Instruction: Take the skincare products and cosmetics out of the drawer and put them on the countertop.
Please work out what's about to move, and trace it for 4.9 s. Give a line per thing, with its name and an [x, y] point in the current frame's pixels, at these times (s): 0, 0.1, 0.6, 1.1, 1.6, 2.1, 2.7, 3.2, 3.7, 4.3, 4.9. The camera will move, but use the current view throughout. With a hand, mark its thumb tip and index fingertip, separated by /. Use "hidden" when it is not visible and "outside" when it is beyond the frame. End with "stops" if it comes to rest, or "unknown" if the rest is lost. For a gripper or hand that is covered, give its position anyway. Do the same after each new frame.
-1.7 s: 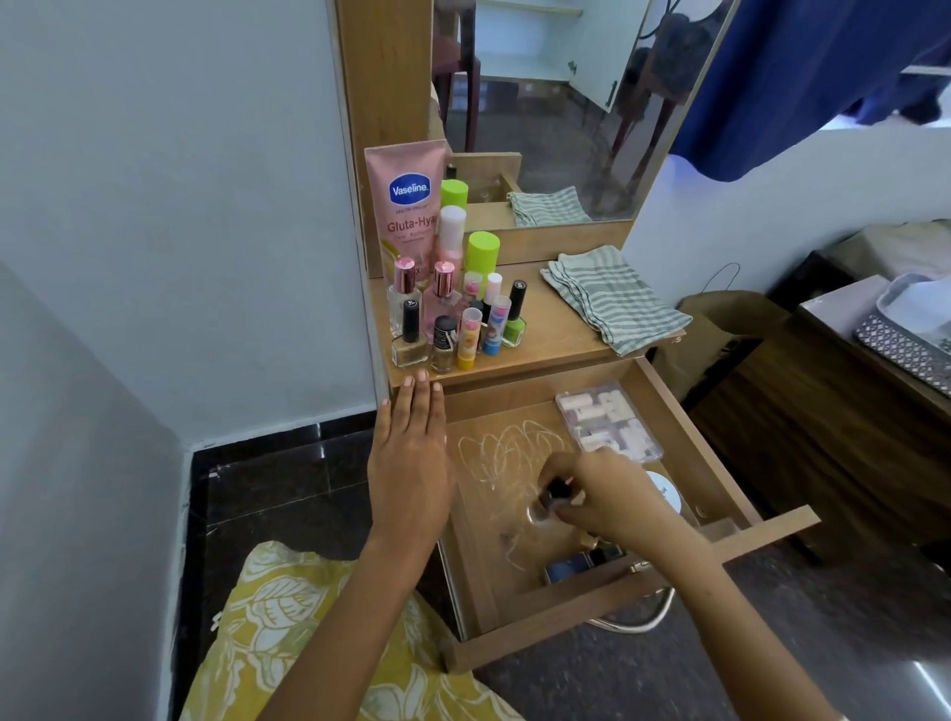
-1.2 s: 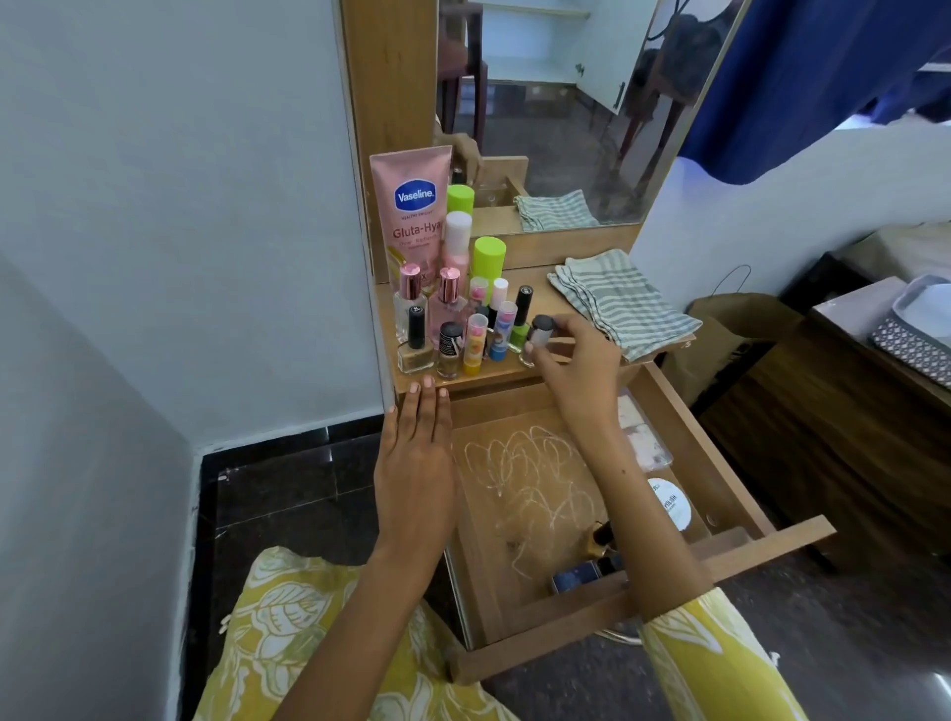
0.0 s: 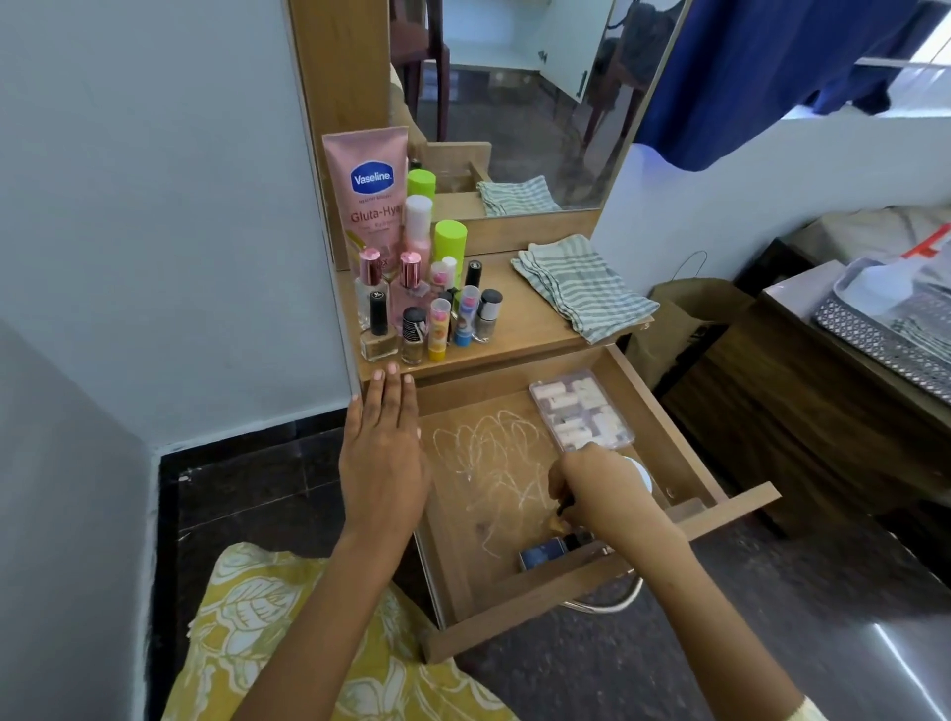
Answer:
yellow nail polish with black cap: [562, 516] [549, 493] [485, 333] [484, 326] [468, 314] stops
small blue spray bottle: [542, 553] [542, 553] [542, 553] [542, 553] [542, 553] [542, 553] [542, 553] [542, 553] [526, 562] [469, 439] [393, 347]
left hand: [416, 415]/[402, 361] [417, 414]/[402, 361] [418, 416]/[399, 364] [414, 417]/[401, 364] [414, 415]/[399, 363] [414, 416]/[399, 364] [413, 415]/[397, 363] [416, 415]/[398, 364] [418, 416]/[401, 363] [417, 419]/[400, 364] [393, 418]/[372, 360]
right hand: [571, 500]/[553, 483] [551, 482]/[541, 468] [481, 323]/[507, 306] [472, 324]/[495, 320] [459, 323]/[481, 324] [505, 329]/[507, 312] [489, 323]/[499, 301] [530, 438]/[520, 426] [535, 545]/[530, 529] [470, 442]/[479, 429] [387, 355]/[401, 329]

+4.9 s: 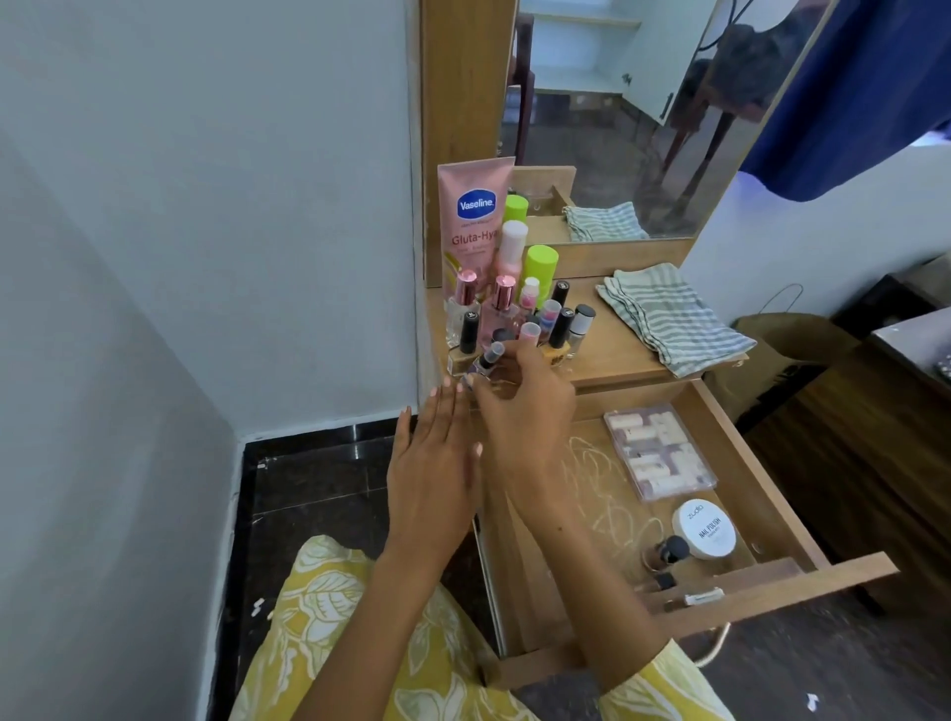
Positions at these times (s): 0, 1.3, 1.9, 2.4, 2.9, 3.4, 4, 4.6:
brown nail polish with round black cap: [664, 553] hidden [655, 523] [592, 356] [578, 346] stops
slim peach lip gloss with black cap: [654, 586] [654, 586] [654, 586] [654, 586] [654, 586] [650, 595] [631, 428] [556, 360]
left hand: [474, 435]/[459, 377] [525, 477]/[510, 420] [587, 498]/[595, 465] [565, 455]/[552, 393] [561, 452]/[540, 393] stops
right hand: [475, 374]/[490, 350] [550, 475]/[558, 470] [642, 529]/[642, 512] [583, 358]/[600, 339] [588, 402]/[603, 379] [632, 582]/[642, 567] [588, 437]/[591, 421] [548, 368]/[559, 360]

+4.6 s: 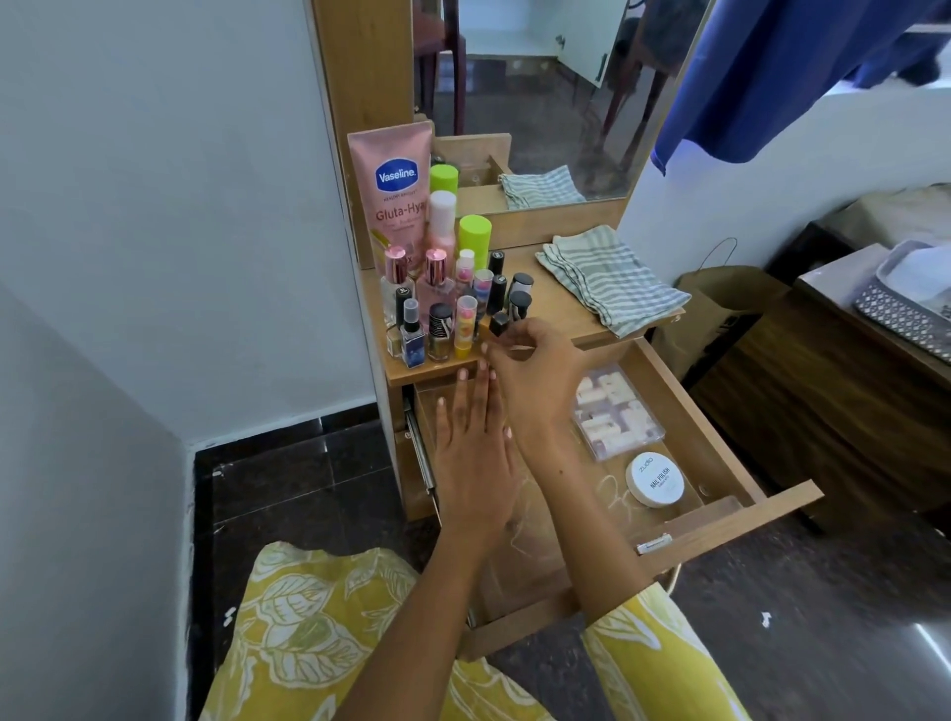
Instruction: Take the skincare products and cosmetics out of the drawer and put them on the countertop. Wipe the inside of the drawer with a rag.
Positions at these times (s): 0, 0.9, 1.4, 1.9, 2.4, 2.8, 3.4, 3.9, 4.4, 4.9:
clear plastic box of press-on nails: [614, 413] [614, 413] [601, 404] [590, 411] [602, 326] [564, 272] [544, 275] [553, 284] stops
round white powder jar: [654, 480] [654, 480] [654, 480] [654, 480] [654, 480] [654, 480] [647, 488] [644, 493] [603, 377] [549, 267]
green and white striped rag: [611, 279] [611, 279] [611, 279] [611, 279] [611, 279] [611, 279] [611, 279] [611, 279] [611, 279] [646, 254]
left hand: [508, 419]/[483, 365] [507, 421]/[484, 367] [504, 420]/[485, 367] [502, 419]/[483, 368] [503, 422]/[484, 371] [506, 419]/[484, 366] [505, 422]/[485, 370] [505, 424]/[486, 372] [505, 424]/[486, 372] [569, 412]/[562, 358]
right hand: [490, 341]/[500, 331] [506, 356]/[514, 355] [575, 434]/[629, 392] [561, 424]/[610, 402] [568, 350]/[625, 320] [536, 286]/[590, 274] [524, 287]/[563, 277] [608, 464]/[624, 429] [576, 397]/[600, 342] [596, 275]/[603, 265]

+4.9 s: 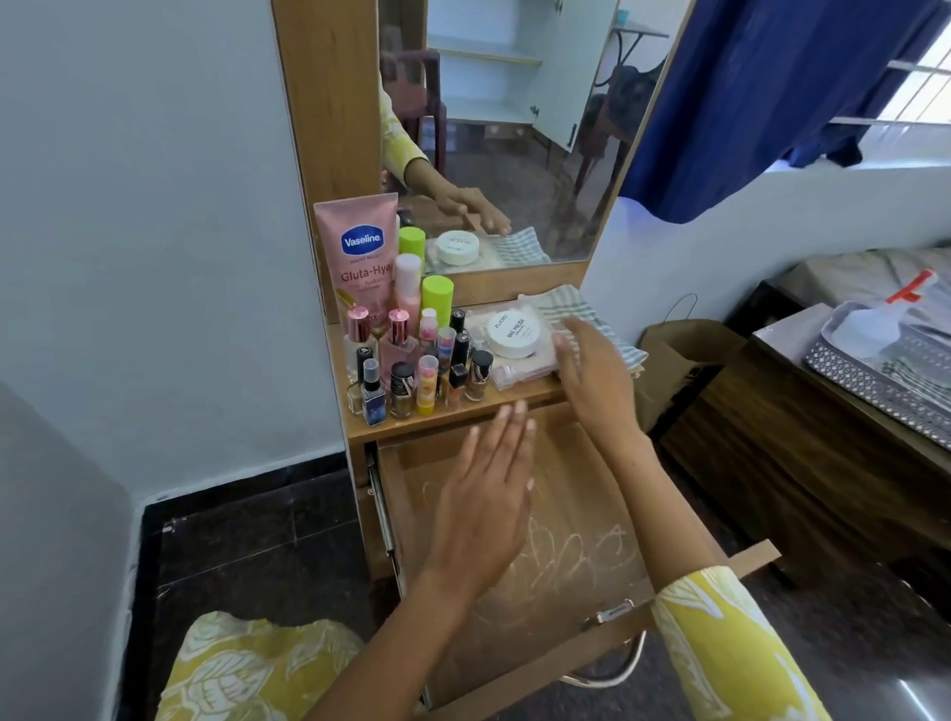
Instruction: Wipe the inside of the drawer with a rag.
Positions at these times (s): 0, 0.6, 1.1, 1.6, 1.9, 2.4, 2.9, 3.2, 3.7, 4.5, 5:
green and white striped rag: [594, 324] [590, 343] [600, 366] [606, 462] [604, 495] [531, 511] [475, 512] [551, 477] [448, 522] [451, 523] [508, 507]
left hand: [529, 472]/[523, 418] [548, 405]/[541, 344] [544, 396]/[541, 339] [526, 452]/[539, 394] [429, 514]/[425, 455] [427, 543]/[420, 468] stops
right hand: [556, 335]/[563, 325] [564, 399]/[572, 355] [604, 411]/[591, 381] [639, 437]/[628, 419] [632, 454]/[623, 430] [497, 520]/[509, 487] [464, 525]/[453, 478] [528, 474]/[529, 449] [445, 521]/[432, 480] [435, 531]/[417, 486] [492, 499]/[485, 460]

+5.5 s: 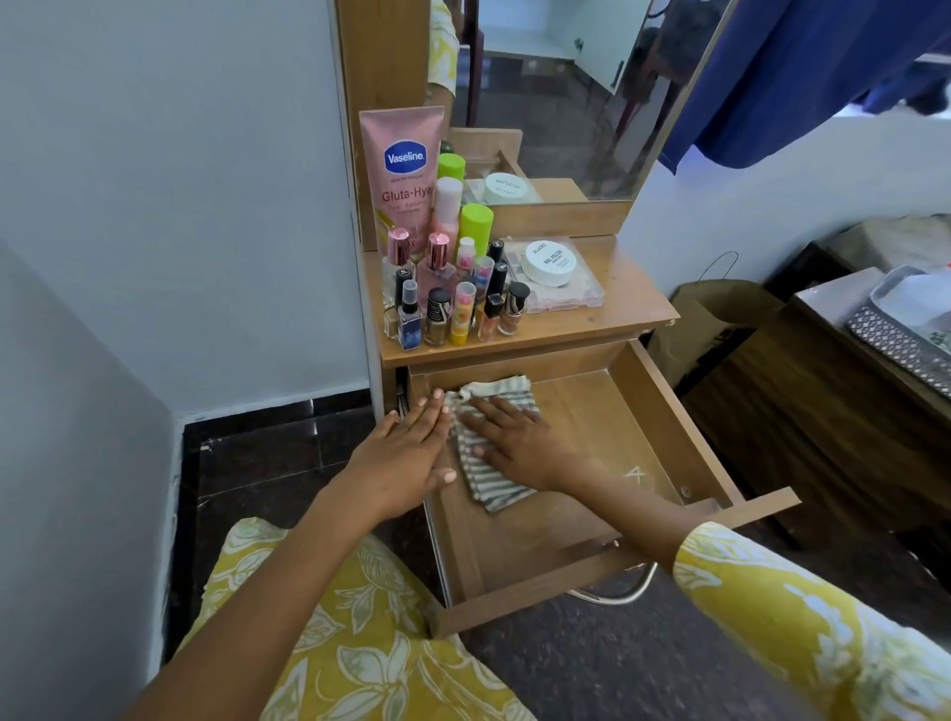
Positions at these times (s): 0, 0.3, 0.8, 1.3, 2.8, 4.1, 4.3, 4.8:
green and white striped rag: [498, 440] [568, 424] [573, 423] [560, 428] [590, 424] [492, 451] [489, 443] [564, 457]
left hand: [453, 465]/[448, 399] [490, 454]/[453, 393] [491, 427]/[445, 376] [489, 427]/[451, 380] [494, 426]/[456, 379] [457, 439]/[449, 384] stops
right hand: [477, 444]/[465, 407] [538, 424]/[544, 382] [532, 419]/[566, 379] [520, 423]/[551, 384] [544, 387]/[600, 375] [490, 422]/[473, 387] [465, 480]/[446, 426] [562, 499]/[521, 435]

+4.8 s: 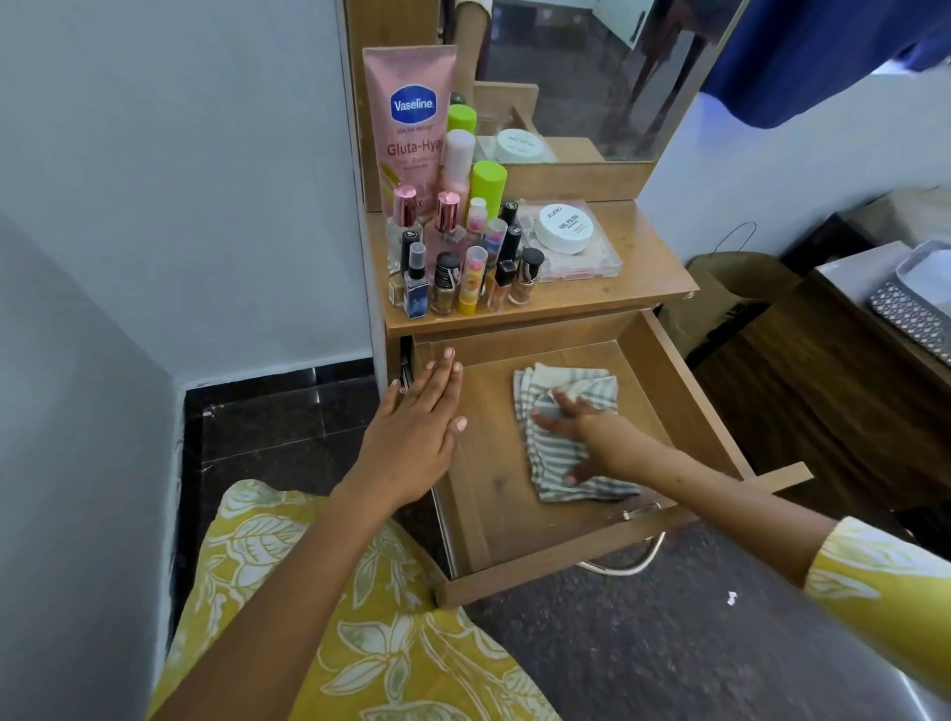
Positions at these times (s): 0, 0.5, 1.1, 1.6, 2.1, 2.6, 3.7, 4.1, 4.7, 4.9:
green and white striped rag: [572, 431] [511, 459] [589, 439] [511, 458] [526, 452] [604, 429] [635, 427] [596, 444] [630, 428] [622, 421]
left hand: [462, 415]/[455, 357] [463, 414]/[456, 356] [463, 416]/[453, 357] [462, 414]/[455, 356] [463, 412]/[453, 355] [485, 394]/[454, 346] [483, 394]/[462, 357] [487, 396]/[469, 364] stops
right hand: [569, 473]/[529, 408] [501, 493]/[463, 444] [602, 485]/[551, 439] [525, 512]/[468, 450] [545, 506]/[485, 432] [612, 481]/[568, 398] [562, 431]/[606, 409] [499, 436]/[556, 413] [643, 422]/[640, 426] [539, 464]/[610, 451]

